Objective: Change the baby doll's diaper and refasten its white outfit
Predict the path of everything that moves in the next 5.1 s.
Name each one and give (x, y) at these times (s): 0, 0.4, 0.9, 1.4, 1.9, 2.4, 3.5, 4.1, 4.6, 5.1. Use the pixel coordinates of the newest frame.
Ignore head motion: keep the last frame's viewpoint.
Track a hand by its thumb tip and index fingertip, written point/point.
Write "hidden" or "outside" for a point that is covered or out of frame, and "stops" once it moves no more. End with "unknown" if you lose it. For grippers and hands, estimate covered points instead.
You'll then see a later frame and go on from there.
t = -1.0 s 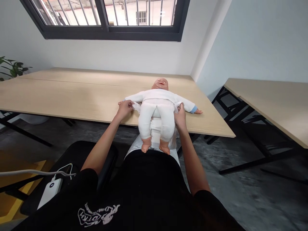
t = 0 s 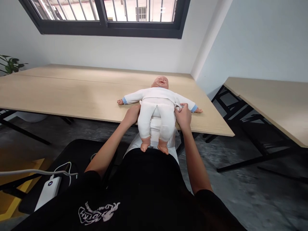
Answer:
left hand: (144, 111)/(146, 110) (142, 109)/(144, 109) (139, 110)/(142, 110) (137, 112)/(138, 112) (139, 113)/(140, 111) (139, 114)/(141, 113) (138, 114)/(140, 114) (138, 109)/(139, 112) (155, 126)/(147, 114) (149, 121)/(146, 111)
right hand: (176, 109)/(180, 105) (176, 109)/(180, 105) (177, 109)/(179, 106) (177, 109)/(178, 106) (177, 109)/(178, 107) (177, 109)/(178, 107) (177, 108)/(177, 108) (180, 112)/(186, 107) (164, 123)/(176, 112) (176, 125)/(169, 112)

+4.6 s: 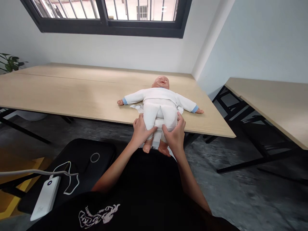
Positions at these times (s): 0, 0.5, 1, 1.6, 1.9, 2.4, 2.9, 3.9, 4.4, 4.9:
white disposable diaper: (158, 126) (158, 126) (158, 132) (161, 111) (161, 111) (162, 113) stops
left hand: (156, 127)/(147, 115) (150, 122)/(146, 111) (148, 118)/(146, 112) (149, 121)/(145, 117) (156, 119)/(151, 107) (177, 107)/(178, 109) (181, 104)/(174, 108) (180, 109)/(182, 107) (175, 106)/(182, 106) (178, 107)/(181, 107)
right hand: (164, 125)/(177, 113) (177, 126)/(170, 113) (167, 139)/(160, 133) (159, 96)/(163, 98) (161, 97)/(166, 99) (180, 99)/(179, 100) (181, 111)/(184, 113) (182, 108)/(187, 105) (179, 110)/(181, 105) (182, 107)/(183, 106)

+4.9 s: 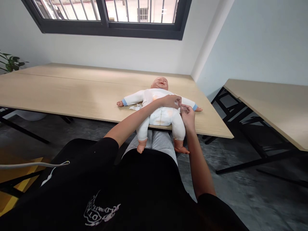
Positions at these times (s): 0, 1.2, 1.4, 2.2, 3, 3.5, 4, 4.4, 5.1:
left hand: (176, 108)/(179, 107) (178, 111)/(179, 107) (178, 111)/(179, 107) (178, 108)/(177, 109) (177, 108)/(178, 108) (171, 98)/(174, 99) (171, 86)/(167, 87) (143, 94)/(142, 96) (137, 105)/(135, 106)
right hand: (181, 107)/(181, 106) (180, 110)/(182, 106) (181, 109)/(183, 106) (179, 108)/(180, 107) (191, 107)/(192, 109) (173, 95)/(174, 97) (158, 102)/(158, 103) (155, 103)/(155, 100) (154, 104)/(155, 102)

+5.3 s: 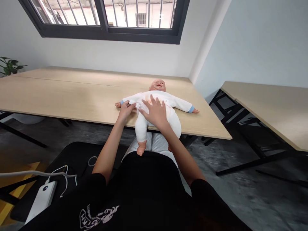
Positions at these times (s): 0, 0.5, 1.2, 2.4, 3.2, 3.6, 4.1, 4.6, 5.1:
left hand: (137, 104)/(134, 104) (140, 103)/(136, 106) (152, 100)/(150, 103) (162, 108)/(158, 104) (148, 115)/(145, 116) (149, 119)/(148, 121) (148, 121)/(147, 121) (149, 122)/(146, 122) (150, 125)/(147, 126)
right hand: (140, 109)/(143, 101) (139, 108)/(138, 106) (153, 103)/(148, 97) (174, 105)/(172, 103) (174, 116)/(174, 116) (167, 121)/(167, 122) (167, 120)/(167, 121) (169, 122)/(167, 122) (168, 125)/(166, 126)

